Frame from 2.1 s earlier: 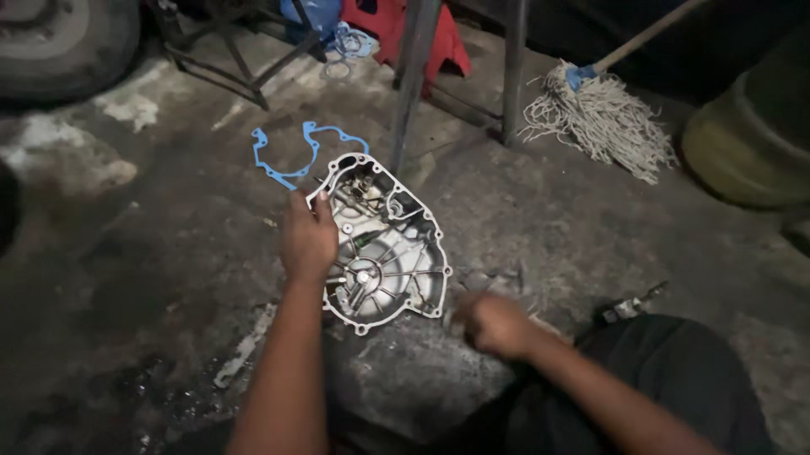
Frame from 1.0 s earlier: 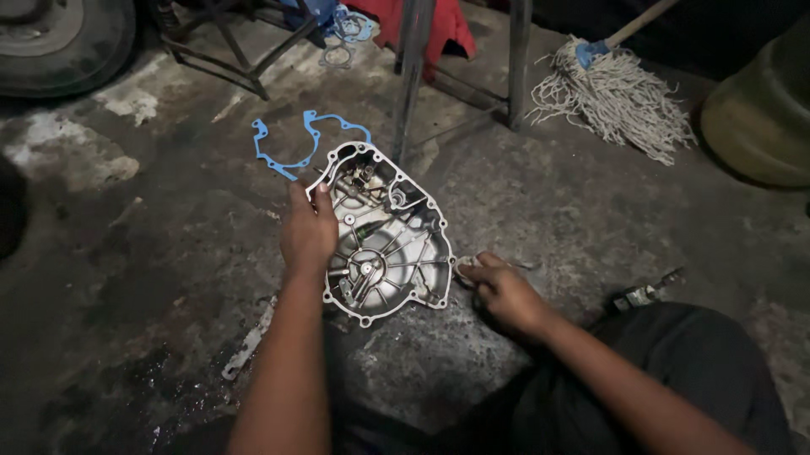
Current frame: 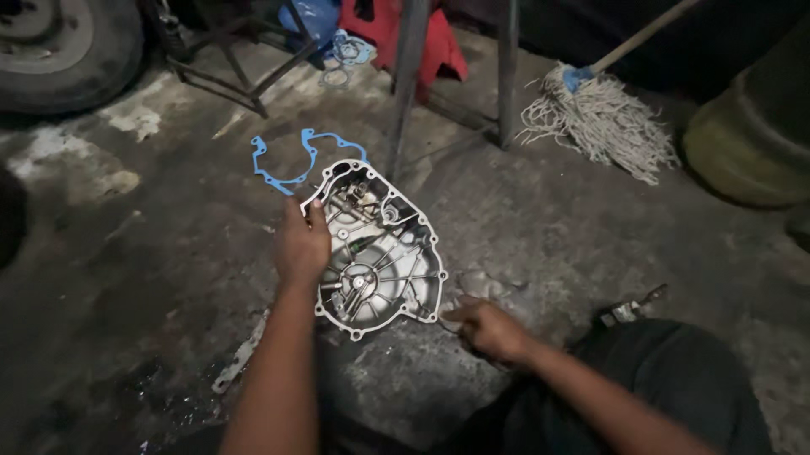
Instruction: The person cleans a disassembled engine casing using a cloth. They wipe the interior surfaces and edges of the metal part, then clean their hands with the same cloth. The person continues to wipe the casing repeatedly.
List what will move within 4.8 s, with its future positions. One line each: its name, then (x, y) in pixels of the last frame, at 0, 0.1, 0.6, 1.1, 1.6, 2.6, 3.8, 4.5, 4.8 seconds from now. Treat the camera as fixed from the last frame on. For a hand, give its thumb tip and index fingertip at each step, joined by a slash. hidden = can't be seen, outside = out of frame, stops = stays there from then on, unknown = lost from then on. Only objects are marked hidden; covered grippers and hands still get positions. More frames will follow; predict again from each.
dirty beige cloth: (487, 341) (490, 316) (486, 335) (488, 333) (487, 336) (478, 340) (488, 340) (474, 337) (472, 341)
right hand: (468, 308)/(455, 293) (471, 301)/(456, 288) (471, 302)/(459, 288) (474, 303)/(455, 287) (474, 315)/(442, 290) (465, 324)/(429, 303) (462, 344)/(441, 328) (457, 338)/(427, 317) (453, 338)/(422, 312)

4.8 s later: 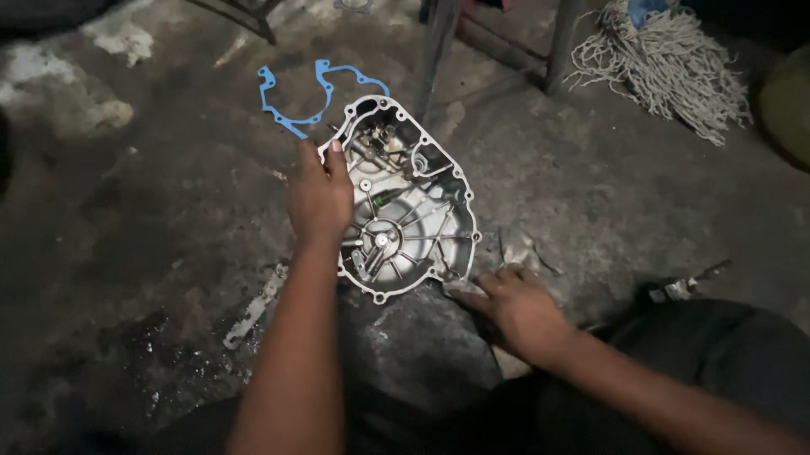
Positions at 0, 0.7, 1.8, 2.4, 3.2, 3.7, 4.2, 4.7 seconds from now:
dirty beige cloth: (501, 322) (500, 321) (494, 322) (493, 326) (500, 326) (494, 316) (583, 243) (527, 248)
right hand: (479, 318)/(446, 287) (482, 310)/(449, 281) (451, 293)/(451, 281) (443, 298)/(442, 284) (459, 287)/(453, 282) (465, 268)/(461, 263) (591, 199)/(575, 173) (525, 228)/(515, 206)

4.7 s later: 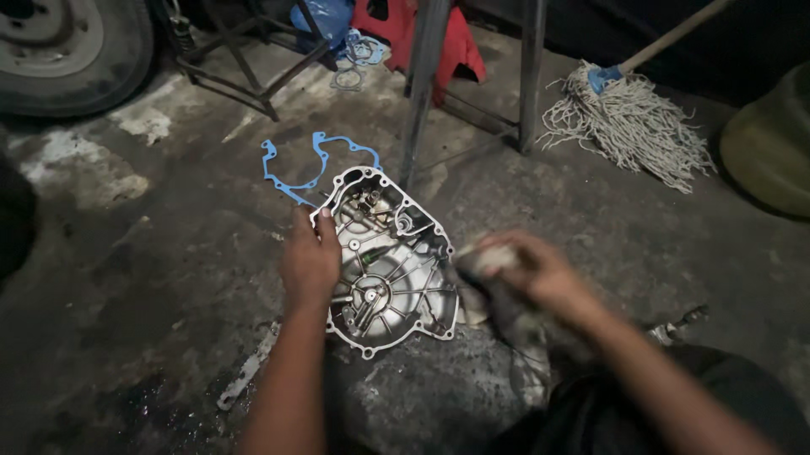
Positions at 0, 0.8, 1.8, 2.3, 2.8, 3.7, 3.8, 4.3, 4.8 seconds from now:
dirty beige cloth: (500, 293) (431, 281) (414, 292) (425, 298) (420, 298) stops
right hand: (497, 275)/(488, 255) (391, 301)/(384, 290) (383, 315)/(378, 315) (385, 327)/(377, 317) (375, 337)/(378, 332) (365, 329)/(365, 314) (371, 327)/(364, 314) (373, 325)/(363, 306) (369, 328)/(357, 303)

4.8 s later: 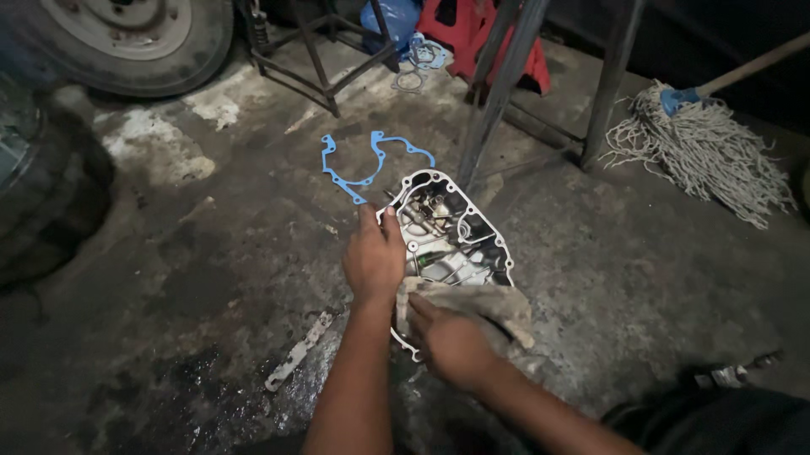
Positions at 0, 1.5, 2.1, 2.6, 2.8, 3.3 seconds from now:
right hand: (420, 337)/(409, 311) (411, 344)/(392, 297) (422, 308)/(412, 293) (426, 306)/(414, 295) (451, 286)/(435, 259) (425, 270)/(411, 233)

